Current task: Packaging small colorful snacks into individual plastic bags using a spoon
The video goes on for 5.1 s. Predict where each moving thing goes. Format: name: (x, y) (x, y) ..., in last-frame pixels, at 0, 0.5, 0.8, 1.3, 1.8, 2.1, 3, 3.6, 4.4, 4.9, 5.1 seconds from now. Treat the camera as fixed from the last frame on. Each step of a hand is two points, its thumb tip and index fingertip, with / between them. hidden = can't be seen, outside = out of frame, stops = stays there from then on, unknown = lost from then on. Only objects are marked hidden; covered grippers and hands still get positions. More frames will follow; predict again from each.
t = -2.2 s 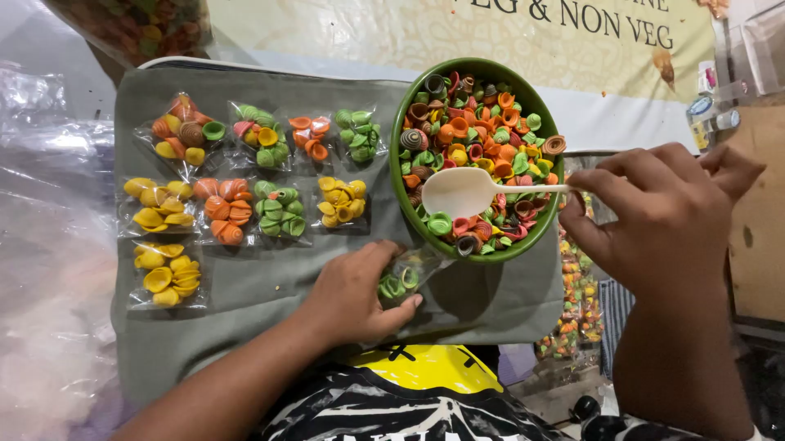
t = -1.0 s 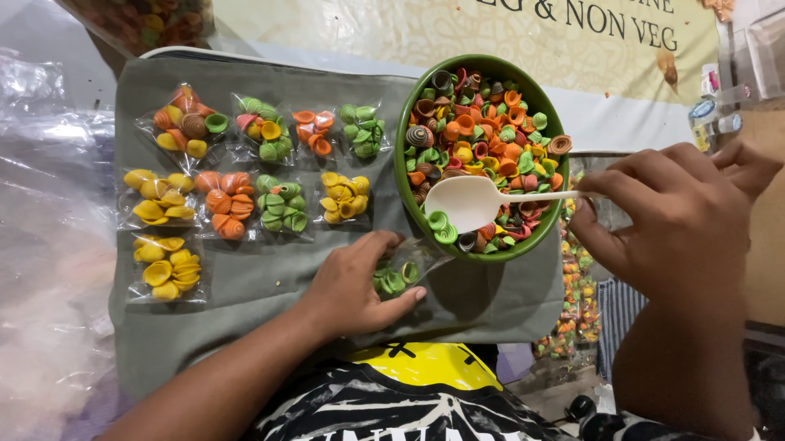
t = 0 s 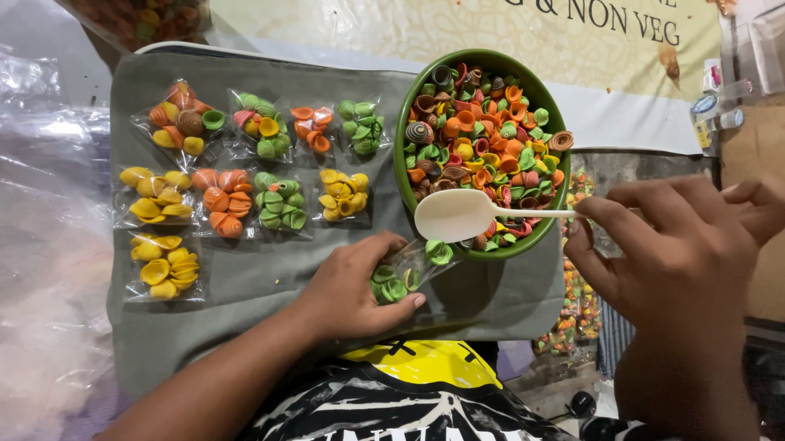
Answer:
white plastic spoon: (478, 213) (472, 224) (468, 233) (523, 291) (455, 288) (447, 290) (479, 291) (507, 264) (443, 242) (550, 175) (536, 181)
small clear bag of green snacks: (401, 278) (401, 278) (402, 286) (403, 296) (392, 300) (385, 303) (371, 298) (376, 294) (377, 294) (387, 295) (385, 284)
left hand: (418, 300)/(407, 253) (410, 303)/(395, 267) (406, 312)/(401, 269) (403, 319)/(402, 281) (401, 327)/(392, 287) (395, 328)/(391, 274) (356, 333)/(367, 290) (370, 322)/(388, 287) (383, 332)/(404, 284) (385, 329)/(411, 292) (391, 308)/(401, 283)
right hand: (579, 203)/(581, 214) (568, 213)/(573, 224) (564, 220)/(568, 233) (604, 303)/(610, 297) (522, 290)/(523, 284) (514, 285)/(515, 285) (554, 294)/(553, 295) (593, 263)/(594, 267) (537, 233)/(544, 250) (647, 216)/(646, 203) (628, 217)/(627, 209)

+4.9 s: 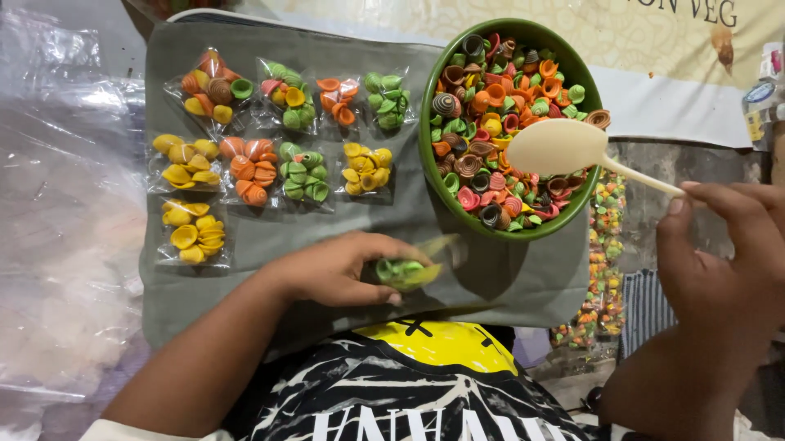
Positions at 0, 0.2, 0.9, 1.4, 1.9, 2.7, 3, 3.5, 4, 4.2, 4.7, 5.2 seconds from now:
white plastic spoon: (583, 152) (566, 159) (504, 167) (506, 177) (503, 172) (499, 159) (502, 161) (512, 152) (507, 178) (510, 178) (613, 83) (619, 118)
small clear bag of green snacks: (405, 269) (403, 259) (398, 252) (398, 252) (398, 251) (397, 250) (401, 248) (400, 248) (402, 252) stops
left hand: (401, 302)/(429, 268) (409, 283)/(420, 260) (410, 276)/(400, 264) (411, 276)/(402, 262) (411, 274)/(405, 256) (411, 273)/(405, 256) (417, 268)/(411, 252) (411, 270)/(405, 257) (413, 281)/(411, 254) (413, 280)/(411, 256) (412, 273)/(408, 261) (411, 279)/(406, 268)
right hand: (687, 197)/(687, 184) (665, 199)/(665, 190) (603, 196)/(607, 213) (596, 216)/(603, 222) (590, 193)/(603, 200) (588, 169)/(599, 168) (597, 173)/(605, 172) (623, 174)/(618, 184) (601, 194)/(609, 224) (608, 198)/(615, 209) (703, 150)/(704, 128) (722, 163)/(711, 153)

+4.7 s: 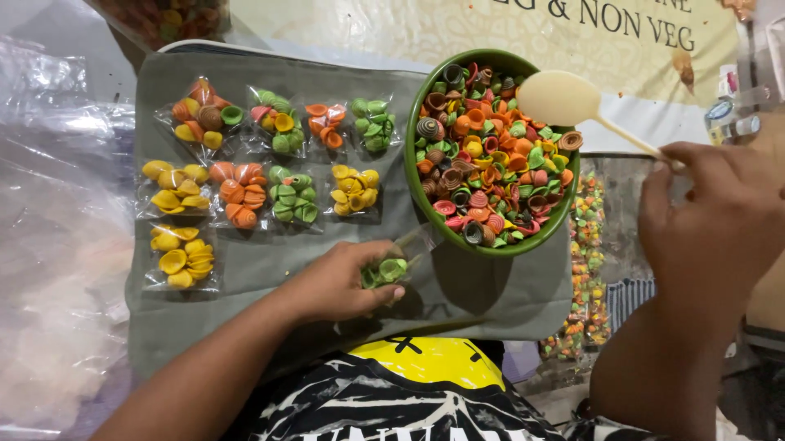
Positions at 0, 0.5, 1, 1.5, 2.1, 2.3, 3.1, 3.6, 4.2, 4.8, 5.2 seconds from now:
white plastic spoon: (583, 109) (591, 140) (592, 148) (572, 148) (557, 161) (562, 154) (557, 177) (477, 238) (462, 249) (452, 263) (459, 261)
small clear bag of green snacks: (389, 269) (393, 273) (393, 275) (393, 275) (393, 275) (393, 276) (392, 284) (383, 292) stops
left hand: (401, 291)/(398, 279) (401, 297)/(396, 287) (400, 299)/(392, 287) (399, 298)/(393, 288) (400, 300)/(394, 288) (400, 301)/(393, 288) (405, 311)/(411, 284) (399, 320)/(403, 300) (395, 321)/(413, 287) (397, 317)/(411, 288) (396, 317)/(407, 270)
right hand: (666, 170)/(666, 149) (685, 180)/(675, 171) (698, 178)/(691, 166) (665, 157)/(663, 165) (623, 168)/(633, 169) (634, 165)/(639, 166) (633, 193)/(633, 192) (563, 228)/(565, 234) (547, 234)/(549, 244) (526, 242)/(531, 246) (535, 239)/(543, 245)

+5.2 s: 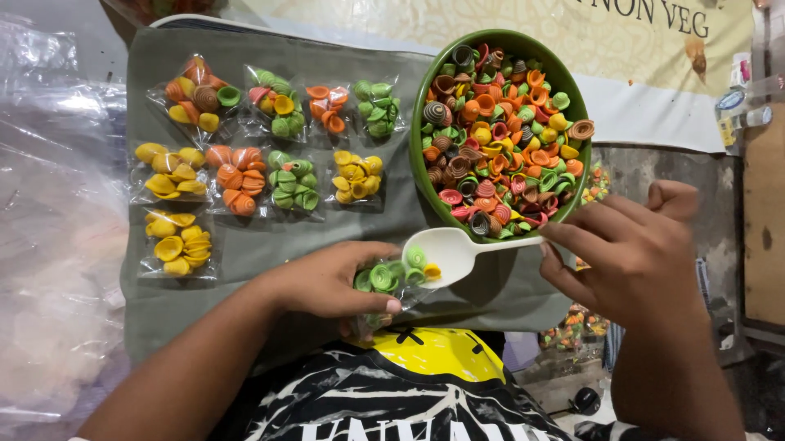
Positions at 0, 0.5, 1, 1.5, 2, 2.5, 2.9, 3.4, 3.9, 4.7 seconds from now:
white plastic spoon: (462, 252) (471, 251) (463, 251) (460, 256) (466, 256) (467, 254) (468, 250) (517, 231) (599, 123) (607, 172)
left hand: (396, 308)/(408, 260) (396, 309)/(409, 281) (395, 311)/(409, 280) (395, 313)/(410, 284) (394, 313)/(409, 289) (393, 315)/(411, 281) (394, 315)/(403, 291) (394, 324)/(406, 301) (394, 314)/(418, 292) (397, 320)/(403, 297)
right hand: (542, 231)/(550, 237) (555, 229)/(559, 237) (541, 230)/(548, 234) (536, 232)/(542, 236) (544, 234)/(550, 235) (545, 233)/(550, 233) (549, 232)/(552, 230) (595, 234)/(598, 228) (681, 168)/(681, 164) (692, 198)/(697, 195)

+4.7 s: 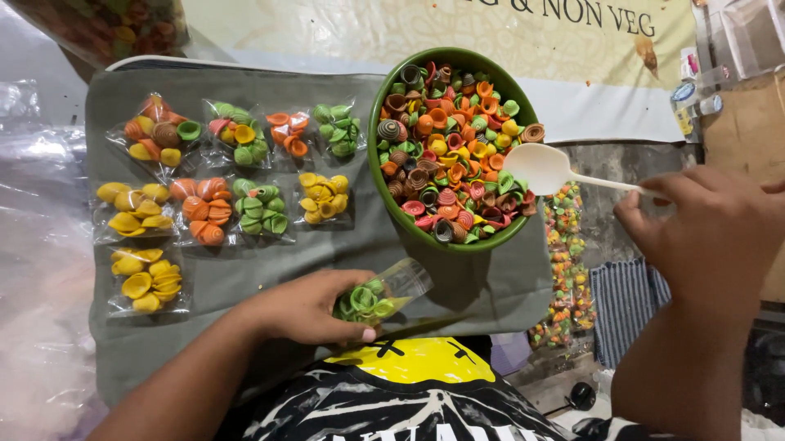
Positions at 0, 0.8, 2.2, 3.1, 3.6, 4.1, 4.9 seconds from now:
white plastic spoon: (559, 173) (534, 168) (424, 219) (484, 182) (494, 185) stops
small clear bag of green snacks: (370, 301) (371, 301) (359, 271) (344, 254) (368, 276) (383, 277) (372, 284)
left hand: (374, 335)/(379, 312) (375, 334)/(375, 314) (372, 308)/(385, 256) (370, 273)/(369, 241) (381, 284)/(392, 249) (386, 269)/(391, 241) (369, 256)/(372, 263)
right hand: (640, 190)/(643, 187) (596, 176)/(601, 177) (531, 214)/(529, 236) (525, 217)/(545, 195) (394, 298)/(395, 260) (404, 267)/(390, 270) (398, 262)/(385, 256)

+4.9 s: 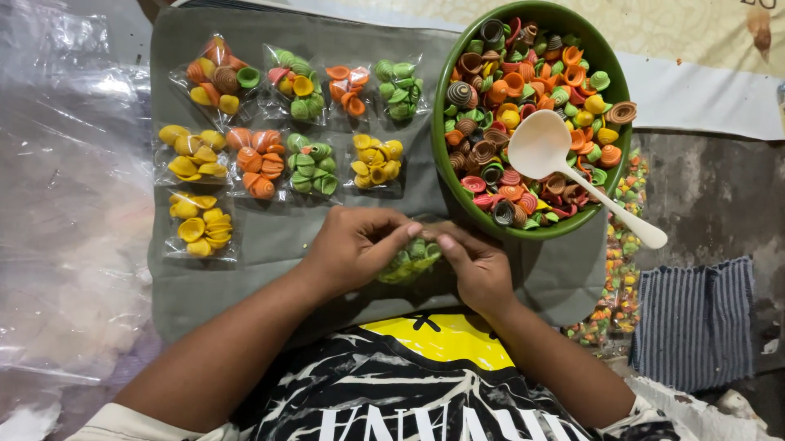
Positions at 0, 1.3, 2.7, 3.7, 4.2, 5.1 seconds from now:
small clear bag of green snacks: (412, 256) (446, 308) (384, 284) (274, 225) (253, 225) (261, 220)
left hand: (413, 226)/(416, 235) (439, 280)/(452, 275) (375, 310)/(367, 269) (226, 257)/(196, 226) (205, 257)/(203, 236) (115, 214)/(118, 209)
right hand: (441, 237)/(428, 229) (467, 285)/(460, 276) (407, 300)/(399, 288) (406, 304)/(395, 281) (280, 297)/(245, 260) (379, 302)/(366, 272)

